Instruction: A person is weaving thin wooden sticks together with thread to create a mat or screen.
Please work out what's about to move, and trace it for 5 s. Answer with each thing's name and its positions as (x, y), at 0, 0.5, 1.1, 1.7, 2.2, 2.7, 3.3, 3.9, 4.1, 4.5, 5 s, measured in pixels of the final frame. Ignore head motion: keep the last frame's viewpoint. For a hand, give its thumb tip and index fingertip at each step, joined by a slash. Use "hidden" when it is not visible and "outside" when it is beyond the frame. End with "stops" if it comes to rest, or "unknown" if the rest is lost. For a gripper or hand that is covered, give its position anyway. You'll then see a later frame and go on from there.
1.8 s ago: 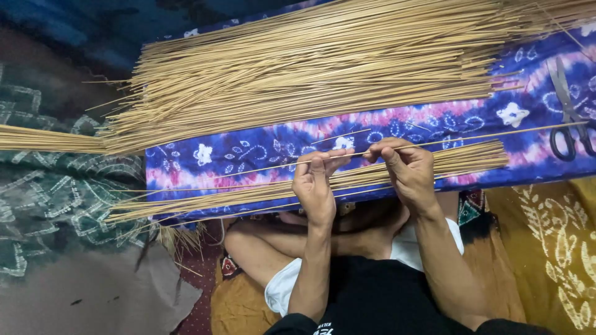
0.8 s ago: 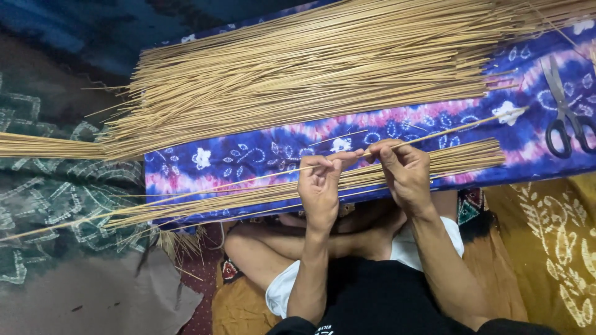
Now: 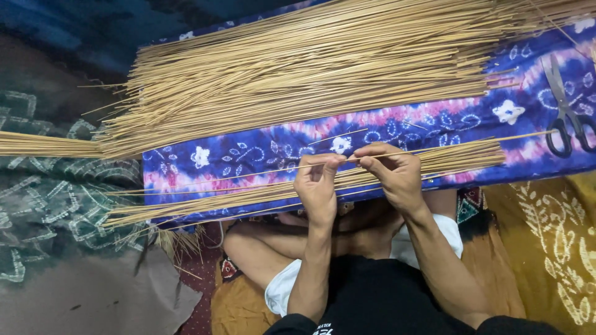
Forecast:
thin wooden stick: (307, 166) (276, 173) (258, 172) (241, 170) (236, 178) (223, 171) (192, 166) (220, 176) (248, 172) (299, 146) (303, 151)
left hand: (338, 157)/(336, 162) (311, 156)/(313, 160) (321, 156)/(305, 160) (330, 154)/(312, 156) (330, 156)/(316, 155) (323, 156)/(315, 158) (324, 152)/(316, 154) (338, 166)/(328, 160) (326, 161)/(325, 154) (271, 157)/(274, 152) (274, 161)/(272, 155)
right hand: (356, 160)/(355, 155) (348, 167)/(343, 170) (382, 153)/(369, 134) (373, 149)/(363, 153) (391, 138)/(371, 149) (371, 152)/(367, 156) (374, 149)/(370, 158) (377, 151)/(375, 151) (399, 141)/(399, 139) (437, 121)/(438, 114) (427, 127)/(433, 116)

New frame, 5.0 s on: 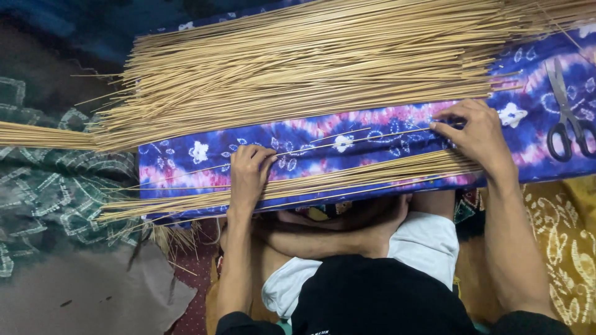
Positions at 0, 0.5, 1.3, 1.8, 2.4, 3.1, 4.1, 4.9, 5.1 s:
thin wooden stick: hidden hidden (385, 110) (373, 127) (368, 140) (363, 149) stops
left hand: (277, 158)/(275, 152) (290, 135)/(285, 125) (240, 111)/(254, 100) (251, 159)/(267, 154) (319, 156)/(330, 163) (296, 162)/(315, 172) (310, 163)/(318, 163) (331, 157)/(326, 136) (332, 156)/(345, 152)
right hand: (432, 129)/(438, 118) (364, 91)/(363, 89) (422, 100)/(426, 94) (439, 109)/(427, 113) (405, 122)/(386, 136) (395, 134)/(378, 147) (390, 135)/(373, 149) (401, 131)/(382, 143) (393, 133)/(376, 146)

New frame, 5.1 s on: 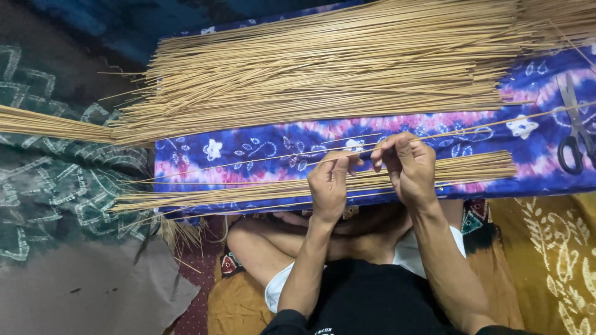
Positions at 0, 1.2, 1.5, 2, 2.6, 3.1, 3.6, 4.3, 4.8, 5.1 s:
thin wooden stick: (372, 150) (377, 152) (373, 147) (374, 149) (373, 150) (374, 151) (373, 156) (373, 157) (373, 157) (370, 164)
left hand: (343, 154)/(356, 152) (342, 156)/(348, 153) (330, 154)/(335, 153) (319, 152)/(317, 146) (323, 155)/(316, 153) (323, 153)/(322, 152) (332, 157)/(323, 148) (343, 158)/(329, 153) (322, 155)/(311, 160) (318, 155)/(310, 160)
right hand: (405, 135)/(387, 148) (389, 146)/(372, 158) (384, 141)/(372, 147) (390, 143)/(373, 147) (381, 146)/(375, 141) (374, 148)/(368, 149) (376, 153)/(373, 155) (369, 154)/(365, 160) (364, 159)/(365, 161) (365, 163)/(366, 175)

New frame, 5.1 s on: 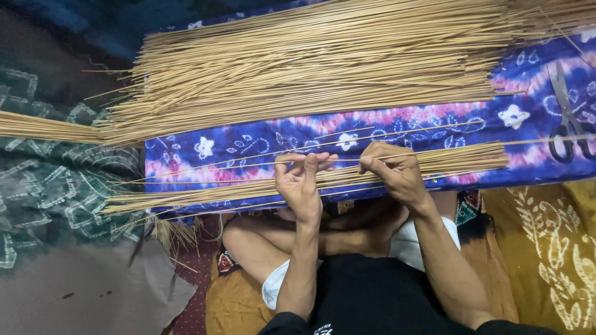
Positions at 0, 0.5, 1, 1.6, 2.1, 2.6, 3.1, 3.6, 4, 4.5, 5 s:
thin wooden stick: (363, 160) (365, 150) (364, 145) (364, 149) (361, 158) (359, 157) (355, 156) (355, 156) (356, 163) (360, 150) (367, 140)
left hand: (311, 153)/(302, 158) (321, 153)/(310, 156) (312, 153)/(300, 156) (319, 154)/(304, 152) (317, 149)/(305, 156) (337, 151)/(313, 158) (359, 156)/(325, 158) (363, 162)/(329, 152) (330, 152)/(313, 161) (357, 158)/(354, 152) (329, 154)/(331, 147)
right hand: (359, 160)/(360, 172) (393, 134)/(379, 147) (380, 139)/(378, 140) (378, 140)/(375, 146) (365, 156)/(362, 158) (374, 154)/(368, 157) (378, 150)/(371, 155) (384, 148)/(376, 153) (366, 163)/(362, 166) (397, 142)/(388, 147) (417, 134)/(407, 139)

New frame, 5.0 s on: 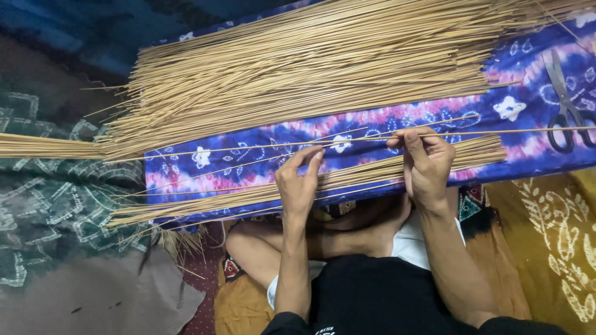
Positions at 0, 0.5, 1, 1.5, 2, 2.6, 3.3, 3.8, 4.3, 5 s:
thin wooden stick: (359, 140) (359, 143) (341, 151) (312, 159) (276, 167) (243, 174) (237, 168) (212, 171) (233, 144) (309, 147)
left hand: (322, 155)/(323, 149) (341, 154)/(346, 149) (325, 153)/(319, 144) (329, 154)/(316, 145) (326, 154)/(316, 148) (331, 152)/(326, 150) (334, 153)/(331, 152) (318, 151)/(324, 151) (337, 156)/(330, 146) (282, 157)/(277, 147)
right hand: (407, 132)/(398, 137) (402, 131)/(393, 139) (380, 139)/(376, 128) (371, 146)/(366, 148) (394, 135)/(384, 145) (379, 143)/(377, 147) (372, 148)/(367, 165) (377, 147)/(373, 147) (383, 143)/(376, 140) (446, 117)/(449, 109)

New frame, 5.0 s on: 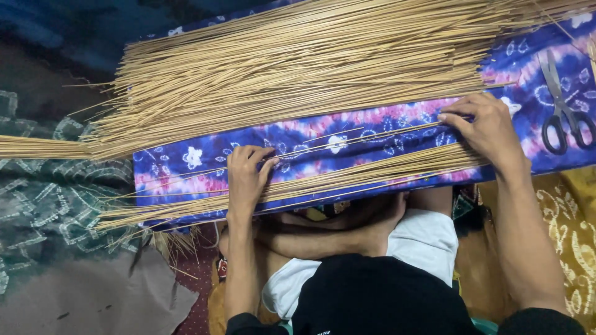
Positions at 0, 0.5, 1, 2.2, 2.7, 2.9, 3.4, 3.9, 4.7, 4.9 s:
thin wooden stick: hidden hidden (332, 94) (360, 147) (359, 159) (359, 154) (357, 163) (358, 158) (356, 160) (356, 164)
left hand: (277, 160)/(273, 151) (296, 127)/(292, 120) (279, 112)/(280, 105) (275, 161)/(291, 157) (315, 169)/(325, 166) (317, 171)/(321, 165) (288, 161)/(304, 176) (304, 166)/(314, 167) (311, 166)/(329, 167) (304, 161)/(322, 178)
right hand: (442, 118)/(445, 111) (360, 92)/(362, 78) (379, 80)/(378, 78) (406, 124)/(397, 139) (376, 146)/(365, 156) (394, 136)/(382, 147) (381, 151)/(369, 161) (392, 141)/(379, 152) (383, 146)/(371, 158) (371, 159)/(361, 167)

